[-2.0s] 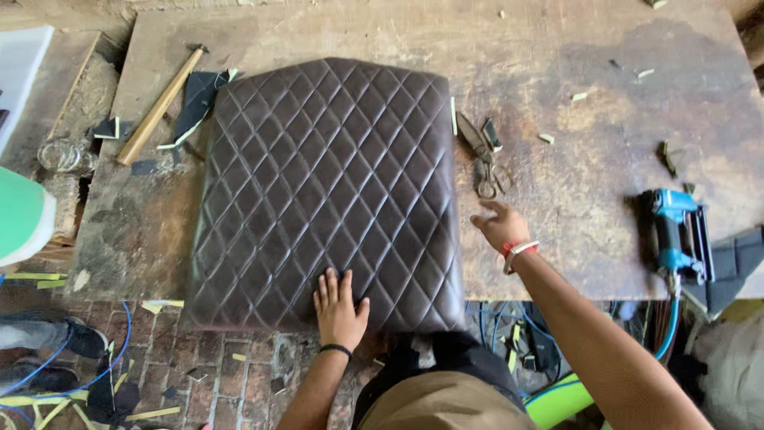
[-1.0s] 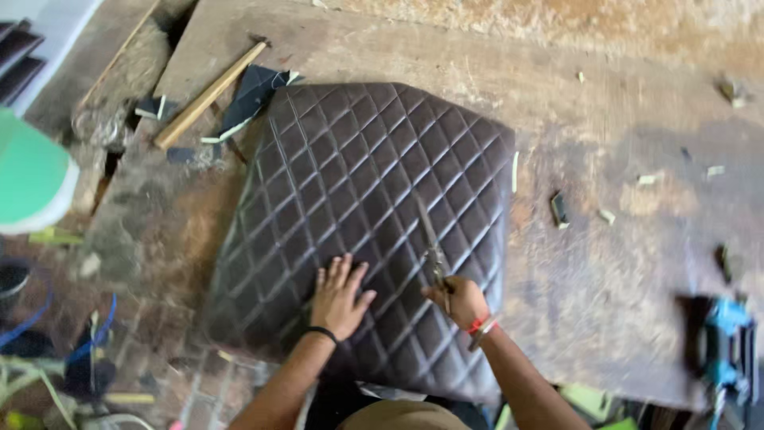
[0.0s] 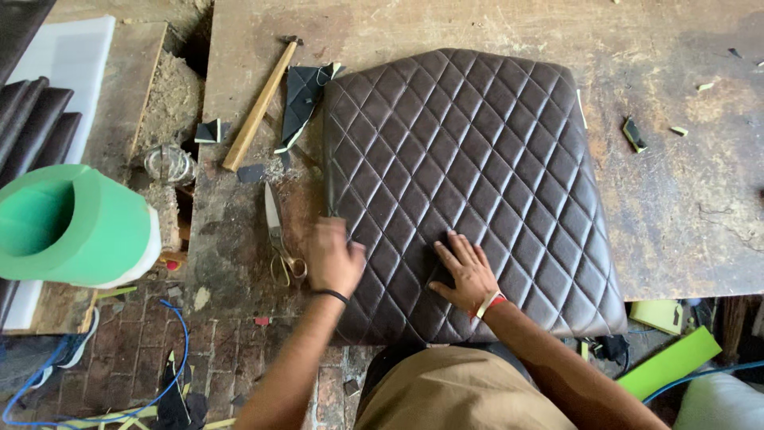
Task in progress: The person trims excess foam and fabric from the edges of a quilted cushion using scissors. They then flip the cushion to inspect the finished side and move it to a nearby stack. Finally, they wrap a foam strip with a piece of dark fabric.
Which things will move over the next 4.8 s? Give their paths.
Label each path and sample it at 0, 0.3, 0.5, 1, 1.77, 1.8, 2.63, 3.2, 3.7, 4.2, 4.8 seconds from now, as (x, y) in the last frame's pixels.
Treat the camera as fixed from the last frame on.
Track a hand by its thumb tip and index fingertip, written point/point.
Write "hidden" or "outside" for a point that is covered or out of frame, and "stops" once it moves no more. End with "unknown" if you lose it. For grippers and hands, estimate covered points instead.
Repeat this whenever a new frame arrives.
brown quilted cushion: (466, 197) (466, 197) (466, 197) (466, 197) (466, 197) (466, 197) (466, 197) (466, 197) (466, 197) (461, 168) (456, 182)
left hand: (355, 245)/(339, 223) (435, 257)/(434, 221) (434, 216)/(424, 181) (434, 189)/(423, 150) (435, 125)/(426, 95) (436, 119)/(427, 89) (390, 121)/(373, 103) (408, 122)/(391, 114) (406, 122)/(395, 113) (392, 107)/(386, 88) (421, 241)/(407, 198)
right hand: (434, 284)/(439, 240) (443, 271)/(452, 232) (443, 238)/(456, 201) (441, 233)/(453, 194) (430, 102)/(437, 83) (432, 99)/(437, 84) (445, 97)/(443, 86) (407, 127)/(405, 120) (404, 122)/(397, 114) (431, 206)/(434, 170) (432, 195)/(435, 160)

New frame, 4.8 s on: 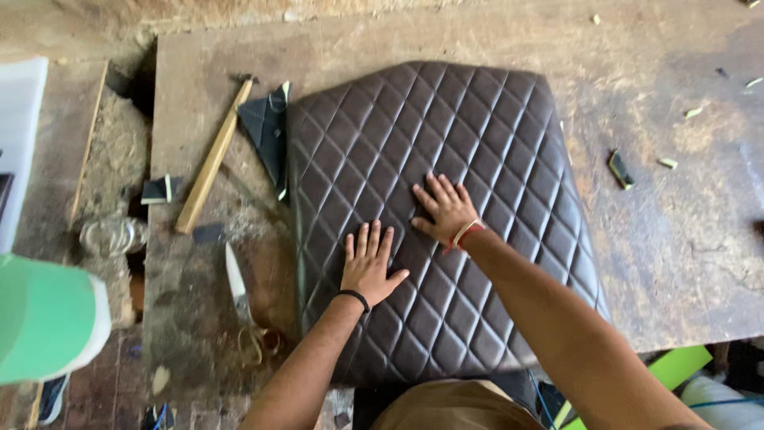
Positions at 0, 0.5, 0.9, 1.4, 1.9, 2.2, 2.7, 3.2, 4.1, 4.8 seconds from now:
left hand: (405, 271)/(388, 227) (401, 299)/(387, 258) (396, 294)/(385, 252) (377, 298)/(359, 265) (378, 321)/(359, 287) (386, 317)/(372, 294) (410, 306)/(411, 299) (416, 279)/(414, 281) (410, 320)/(426, 301) (420, 282)/(416, 283)
right hand: (414, 221)/(416, 184) (442, 261)/(447, 229) (456, 298)/(458, 263) (487, 303)/(489, 268) (484, 309)/(480, 273) (486, 315)/(478, 283) (488, 339)/(479, 306) stops

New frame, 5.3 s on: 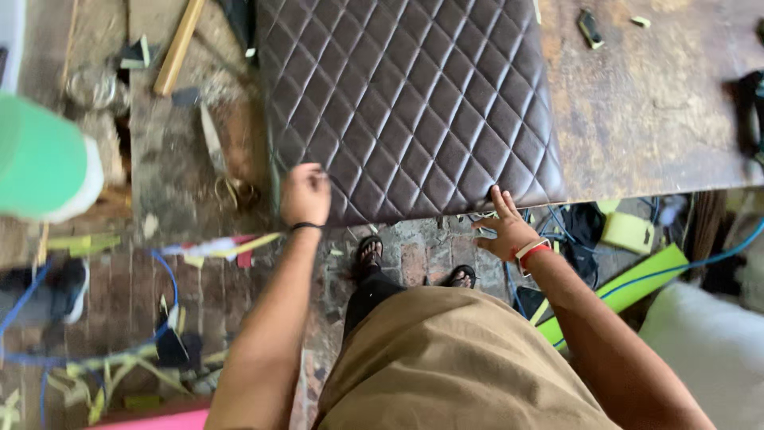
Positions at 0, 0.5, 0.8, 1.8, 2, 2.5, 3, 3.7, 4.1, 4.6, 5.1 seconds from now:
large brass-handled scissors: (221, 161) (236, 163) (305, 157) (414, 275) (406, 268) (440, 197) (351, 207) (235, 180) (236, 155) (221, 163) (221, 163)
left hand: (322, 176)/(315, 168) (256, 174)/(250, 174) (338, 190)/(332, 187) (423, 199)/(425, 194) (421, 196)/(417, 194) (404, 167)/(398, 168) (321, 198)/(319, 183) (267, 200)/(248, 193) (285, 186)/(271, 170) (357, 208)/(319, 178) (338, 198)/(299, 186)
right hand: (475, 243)/(472, 222) (431, 235)/(446, 220) (395, 244)/(399, 227) (405, 308)/(397, 329) (399, 299)/(388, 321) (425, 274)/(438, 300) (363, 254)/(379, 261) (383, 237)/(380, 188) (385, 247)/(377, 193) (429, 175)/(446, 152) (452, 126)/(454, 109)

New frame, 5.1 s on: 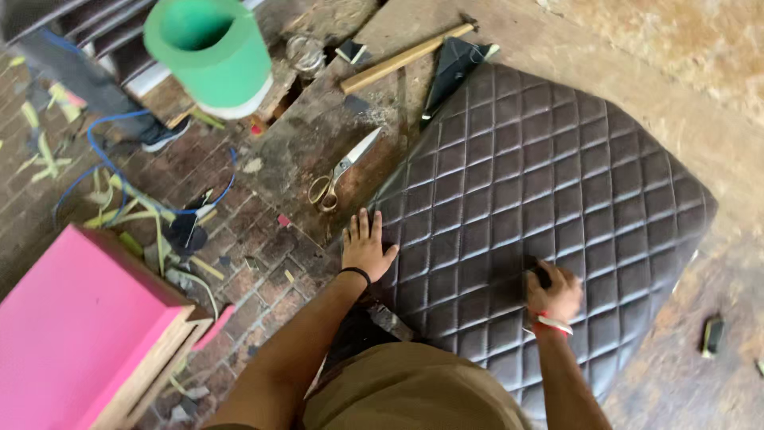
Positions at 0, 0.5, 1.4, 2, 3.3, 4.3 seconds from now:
brown quilted cushion: (531, 233) (531, 233) (528, 240) (526, 218) (163, 311) (79, 330)
left hand: (394, 246)/(376, 212) (406, 280)/(385, 241) (382, 209)/(368, 222) (347, 224)/(340, 250) outside (105, 402)/(114, 396)
right hand: (530, 273)/(544, 263) (559, 279)/(581, 265) (628, 334)/(663, 375) (661, 285)/(671, 305) (242, 164)/(253, 166) (97, 340)/(106, 333)

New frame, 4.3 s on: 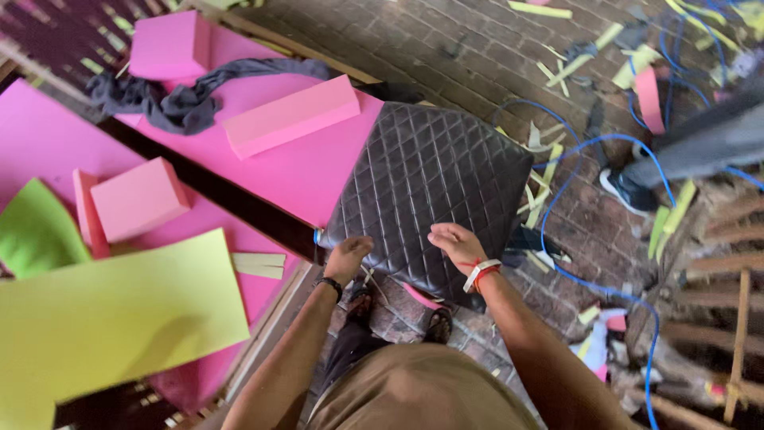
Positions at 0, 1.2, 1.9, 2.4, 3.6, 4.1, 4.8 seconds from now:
small white and blue tape measure: (318, 236) hidden hidden hidden (292, 259) (339, 178) (340, 182)
left hand: (371, 244)/(370, 239) (392, 245)/(409, 248) (360, 316)/(371, 309) (336, 330)/(336, 326) (417, 370)/(418, 365) (414, 384)/(412, 383) (362, 317)/(369, 311)
right hand: (432, 236)/(432, 227) (378, 266)/(390, 223) (354, 304)/(352, 296) (358, 285)/(365, 286) (339, 255)/(336, 252) (358, 188)/(356, 181) (440, 290)/(436, 282)

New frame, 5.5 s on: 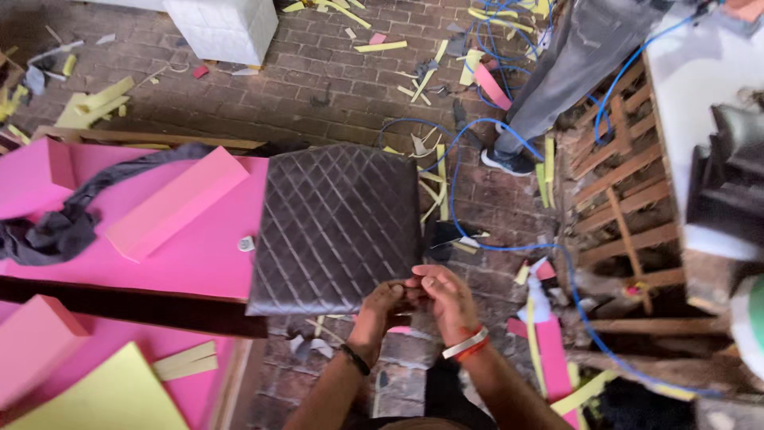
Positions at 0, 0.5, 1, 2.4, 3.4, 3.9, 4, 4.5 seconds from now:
left hand: (396, 287)/(408, 288) (378, 243)/(419, 251) (371, 245)/(396, 258) (559, 335)/(560, 353) (647, 168)/(646, 180) (630, 220)/(651, 225) (635, 241)/(660, 240) (743, 420)/(759, 425)
right hand: (429, 279)/(417, 268) (401, 246)/(391, 252) (357, 280)/(372, 239) (542, 362)/(574, 342) (605, 334)/(604, 331) (617, 352)/(616, 347) (619, 364)/(618, 359) outside

